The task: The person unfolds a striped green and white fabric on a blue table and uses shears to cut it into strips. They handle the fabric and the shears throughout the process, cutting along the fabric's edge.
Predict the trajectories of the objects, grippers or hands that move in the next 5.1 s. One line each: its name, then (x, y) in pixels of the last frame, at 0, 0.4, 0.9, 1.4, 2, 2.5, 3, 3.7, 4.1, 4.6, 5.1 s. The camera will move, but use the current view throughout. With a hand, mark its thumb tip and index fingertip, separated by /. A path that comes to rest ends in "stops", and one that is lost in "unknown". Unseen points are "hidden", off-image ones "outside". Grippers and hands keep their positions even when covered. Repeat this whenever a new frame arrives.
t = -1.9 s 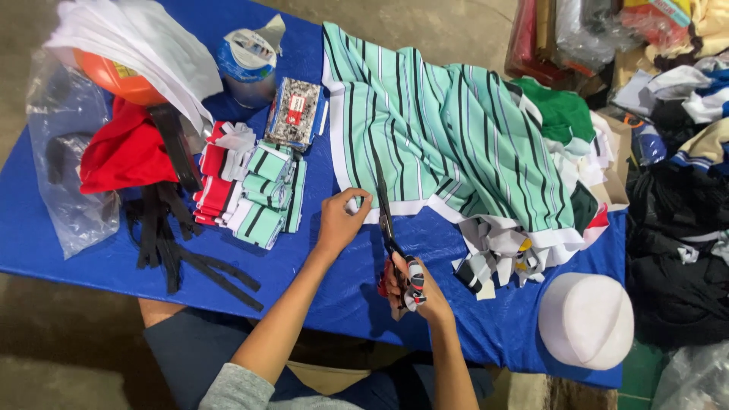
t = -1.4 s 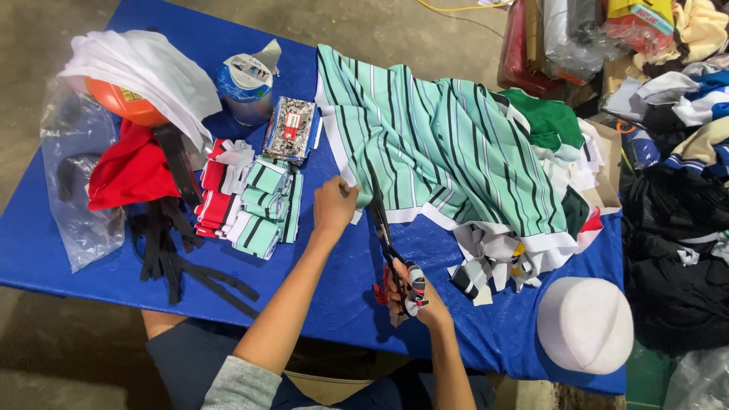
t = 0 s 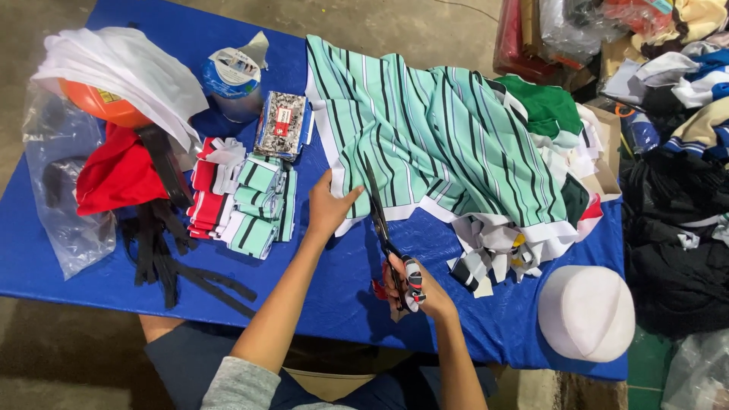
large black shears with cloth-wrapped handles: (384, 239) (384, 240) (383, 238) (380, 238) (379, 238) (378, 236) (378, 235) (377, 232) (379, 230) stops
left hand: (358, 187)/(343, 177) (358, 193)/(349, 180) (363, 203)/(354, 184) stops
right hand: (381, 280)/(373, 251) (380, 284)/(370, 263) (382, 281)/(377, 261) (376, 265)/(379, 283) (377, 257)/(385, 290) (378, 258)/(387, 290) (374, 260)/(377, 282) (376, 263)/(373, 278) (374, 264)/(374, 268) (371, 250)/(378, 277) (370, 250)/(380, 279)

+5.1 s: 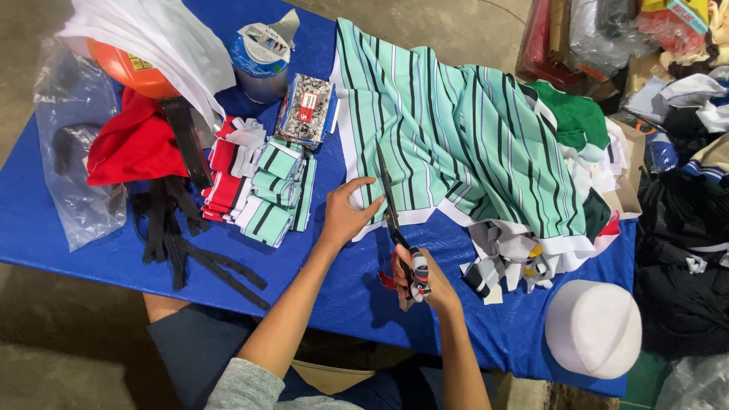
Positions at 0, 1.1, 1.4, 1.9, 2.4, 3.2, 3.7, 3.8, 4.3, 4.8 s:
large black shears with cloth-wrapped handles: (394, 223) (393, 220) (393, 214) (395, 213) (394, 213) (427, 275) (470, 229) (472, 225) (431, 178) (436, 218)
left hand: (381, 199)/(375, 178) (381, 200)/(376, 180) (381, 199)/(376, 179) (381, 199)/(377, 178) (381, 198)/(377, 178) (359, 189)/(356, 175) (429, 249)/(435, 236) (409, 231)/(415, 218) (367, 235)/(364, 219) (384, 205)/(366, 169)
right hand: (387, 248)/(394, 278) (388, 239)/(396, 273) (387, 236)/(398, 270) (394, 243)/(387, 253) (388, 235)/(395, 265) (450, 298)/(445, 321) (499, 266)/(463, 288) (499, 259)/(462, 281) (453, 196)/(427, 224) (457, 238)/(439, 271)

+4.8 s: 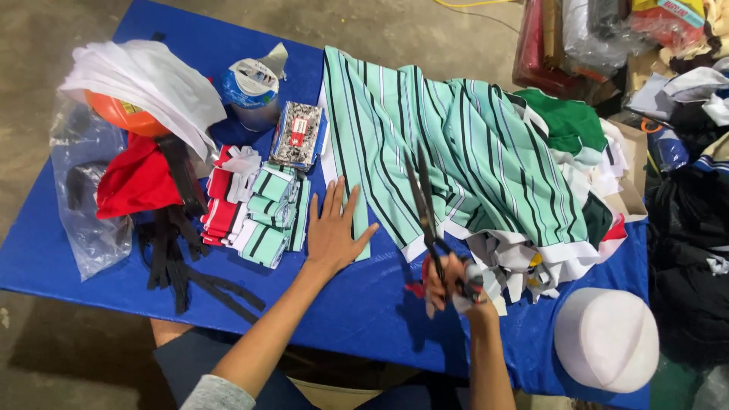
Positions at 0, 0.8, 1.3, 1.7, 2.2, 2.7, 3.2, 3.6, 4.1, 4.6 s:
large black shears with cloth-wrapped handles: (429, 231) (401, 283) (386, 248) (381, 239) stops
left hand: (375, 221)/(357, 186) (360, 216)/(358, 212) (364, 217)/(360, 216) (364, 218)/(362, 215) (363, 217)/(362, 215) (364, 218)/(362, 217) (363, 219)/(362, 218) (366, 220)/(361, 219) (359, 214)/(348, 177) (350, 194)/(343, 192)
right hand: (451, 251)/(436, 284) (406, 312)/(422, 338) (384, 269)/(394, 302) (376, 263)/(384, 291) stops

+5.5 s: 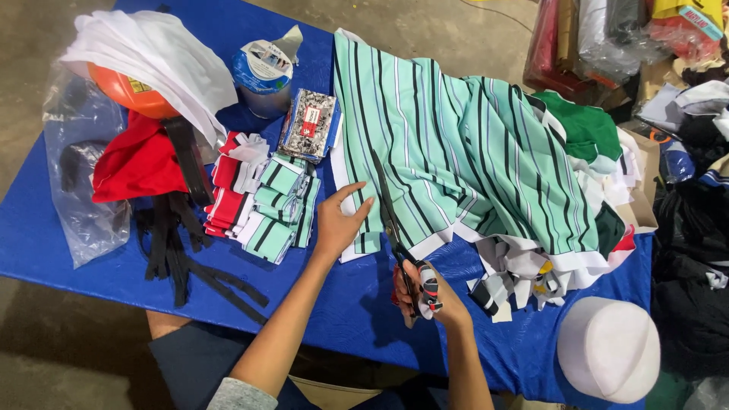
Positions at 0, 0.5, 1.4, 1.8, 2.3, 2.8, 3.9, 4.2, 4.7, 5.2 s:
large black shears with cloth-wrapped handles: (393, 237) (388, 239) (394, 237) (442, 266) (449, 243) (448, 181) (443, 252) (408, 261) (397, 255) (388, 261)
left hand: (372, 203)/(367, 185) (369, 201)/(365, 187) (367, 200)/(360, 179) (358, 196)/(355, 177) (358, 198)/(353, 172) (370, 208)/(356, 171) (382, 191)/(377, 188) (380, 158)/(371, 161) (370, 185)/(357, 172) (368, 197)/(350, 164)
right hand: (396, 260)/(399, 293) (399, 258)/(384, 282) (434, 261)/(404, 287) (437, 318)/(450, 329) (417, 289)/(422, 279) (447, 226)/(450, 222) (429, 274)/(434, 297) (416, 287)/(407, 313) (409, 286)/(397, 311) (392, 282)/(387, 305)

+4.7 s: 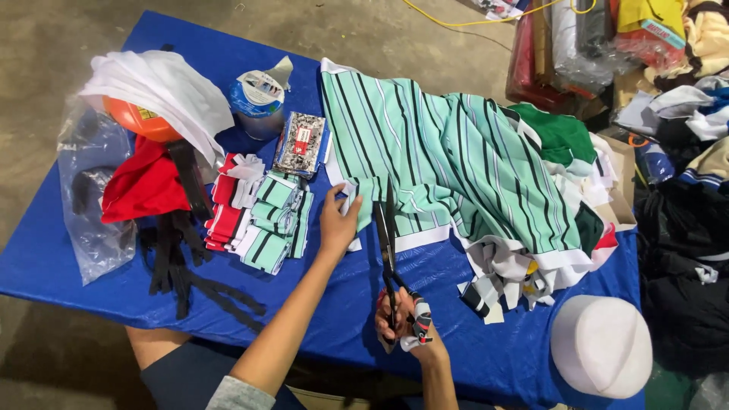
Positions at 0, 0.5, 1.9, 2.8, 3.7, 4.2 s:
large black shears with cloth-wrapped handles: (388, 260) (380, 266) (383, 224) (376, 234) (379, 234) (392, 252)
left hand: (360, 196)/(348, 184) (358, 206)/(340, 177) (347, 215)/(353, 193) (342, 212)/(348, 193) (351, 211)/(351, 190) (345, 208)/(345, 183)
right hand: (401, 288)/(390, 312) (384, 285)/(381, 308) (381, 276)/(392, 267) (413, 237)/(413, 234) (365, 280)/(389, 269) (414, 266)/(404, 289)

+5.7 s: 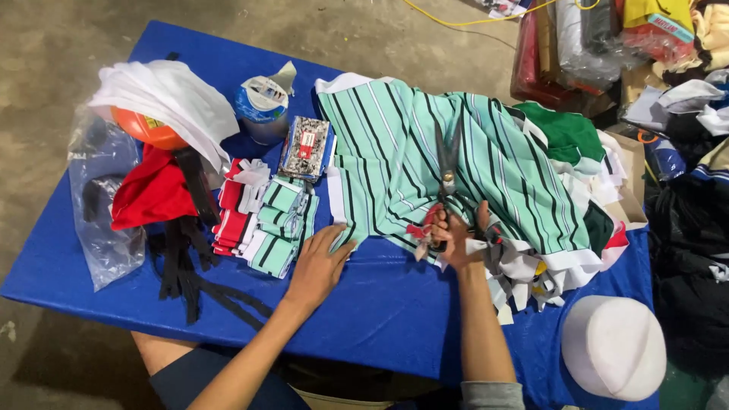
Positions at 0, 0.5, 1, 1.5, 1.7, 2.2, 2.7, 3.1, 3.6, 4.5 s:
large black shears with cloth-wrapped handles: (448, 182) (440, 225) (442, 177) (436, 245) (426, 270) (403, 273) (396, 286) (382, 292) (387, 281) (387, 273)
left hand: (350, 257)/(357, 246) (387, 217)/(382, 194) (394, 199)/(389, 171) (369, 237)/(354, 237) (370, 218)/(363, 215) (367, 209)/(374, 201) (368, 198)/(371, 190) (372, 184)/(375, 172) (363, 223)/(351, 207) (374, 240)/(370, 230)
right hand: (488, 208)/(440, 216) (482, 247)/(439, 259) (483, 198)/(437, 212) (473, 271)/(439, 280) (461, 308)/(431, 313) (418, 301)/(400, 311) (422, 310)/(391, 332) (407, 320)/(379, 342) (399, 301)/(389, 325) (393, 304)/(404, 331)

